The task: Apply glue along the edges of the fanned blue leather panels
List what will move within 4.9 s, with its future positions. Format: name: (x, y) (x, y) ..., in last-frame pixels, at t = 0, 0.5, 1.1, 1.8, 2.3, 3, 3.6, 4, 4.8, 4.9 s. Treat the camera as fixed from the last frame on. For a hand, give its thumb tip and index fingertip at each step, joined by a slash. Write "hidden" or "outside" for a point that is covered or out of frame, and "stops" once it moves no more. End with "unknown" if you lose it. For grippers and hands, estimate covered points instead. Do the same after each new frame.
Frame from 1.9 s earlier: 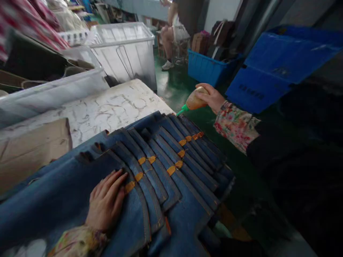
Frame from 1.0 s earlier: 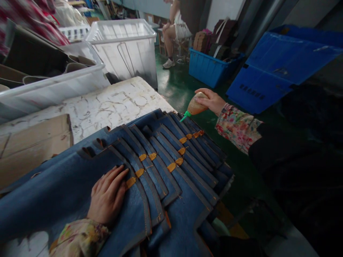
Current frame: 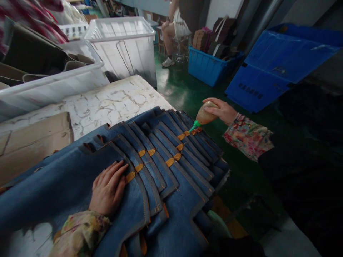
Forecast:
glue bottle with green nozzle: (206, 114) (208, 117) (221, 132) (224, 138) (217, 129) (212, 124) (205, 117) (194, 106) (193, 102) (190, 99)
right hand: (206, 109)/(203, 104) (207, 113)/(205, 107) (219, 128)/(213, 122) (224, 135)/(217, 127) (218, 127)/(212, 118) (212, 122)/(208, 112) (206, 115)/(204, 106) (194, 104)/(193, 95) (191, 96)/(191, 91) (189, 93)/(190, 87)

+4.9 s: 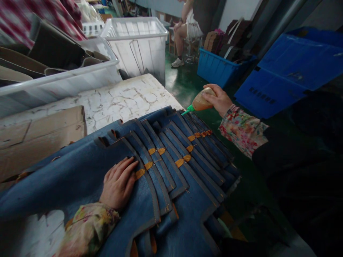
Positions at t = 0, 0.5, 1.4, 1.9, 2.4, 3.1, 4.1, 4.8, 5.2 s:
glue bottle with green nozzle: (203, 101) (200, 104) (211, 117) (213, 120) (222, 131) (233, 142) (217, 127) (210, 120) (200, 108)
right hand: (202, 94)/(203, 88) (197, 99)/(198, 93) (209, 111)/(208, 106) (213, 115)/(211, 109) (222, 126)/(217, 120) (233, 139)/(225, 131) (219, 127)/(215, 115) (211, 120)/(210, 108) (199, 107)/(199, 97)

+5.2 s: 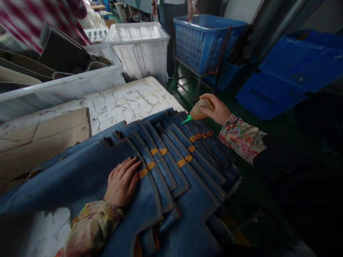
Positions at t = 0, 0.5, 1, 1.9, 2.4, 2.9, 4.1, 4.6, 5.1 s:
glue bottle with green nozzle: (201, 110) (200, 107) (189, 108) (210, 126) (213, 129) (227, 141) (225, 143) (216, 136) (212, 133)
right hand: (201, 109)/(200, 99) (198, 104)/(198, 96) (187, 105)/(186, 97) (208, 120)/(205, 115) (211, 124)/(207, 119) (225, 137)/(219, 131) (225, 141)/(218, 131) (217, 135)/(212, 125) (213, 132)/(209, 121)

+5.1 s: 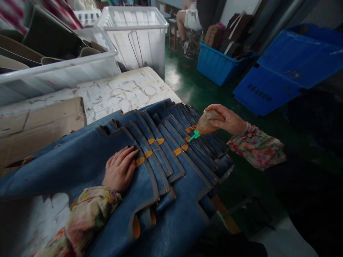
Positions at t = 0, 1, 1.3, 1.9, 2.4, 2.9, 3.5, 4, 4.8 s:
glue bottle with green nozzle: (208, 123) (185, 100) (199, 111) (183, 105) (192, 114) (202, 123) (209, 130) (218, 138) (228, 145)
right hand: (209, 122)/(205, 111) (184, 100)/(183, 89) (195, 106)/(193, 102) (180, 101)/(180, 95) (190, 109)/(188, 104) (200, 118)/(196, 113) (205, 125)/(200, 119) (212, 132)/(208, 129) (224, 138)/(215, 133)

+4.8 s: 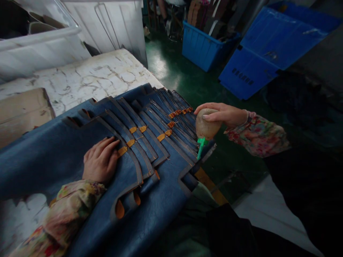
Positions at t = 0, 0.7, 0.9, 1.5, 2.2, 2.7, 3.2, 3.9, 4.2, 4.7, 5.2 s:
glue bottle with green nozzle: (207, 125) (197, 120) (195, 118) (189, 115) (177, 104) (161, 91) (162, 92) (171, 105) (172, 107) (179, 112) (189, 120)
right hand: (203, 118)/(196, 115) (194, 117)/(189, 111) (193, 116)/(187, 107) (188, 115)/(183, 104) (176, 104)/(172, 92) (158, 91)/(156, 80) (157, 85)/(158, 82) (163, 99)/(163, 97) (166, 101)/(166, 98) (172, 106)/(171, 103) (182, 115)/(180, 113)

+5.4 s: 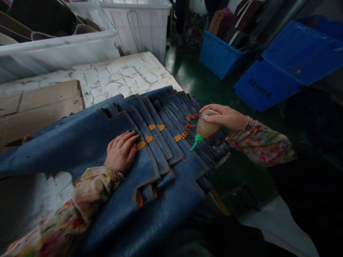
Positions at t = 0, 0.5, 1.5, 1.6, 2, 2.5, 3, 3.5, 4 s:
glue bottle with green nozzle: (208, 124) (218, 137) (211, 132) (207, 127) (202, 123) (196, 117) (182, 104) (179, 100) (218, 78)
right hand: (205, 119)/(201, 116) (214, 132)/(207, 127) (209, 128)/(201, 121) (206, 124)/(200, 116) (201, 122)/(196, 111) (196, 116)/(192, 105) (181, 104)/(179, 93) (177, 97)/(177, 88) (232, 57)/(224, 57)

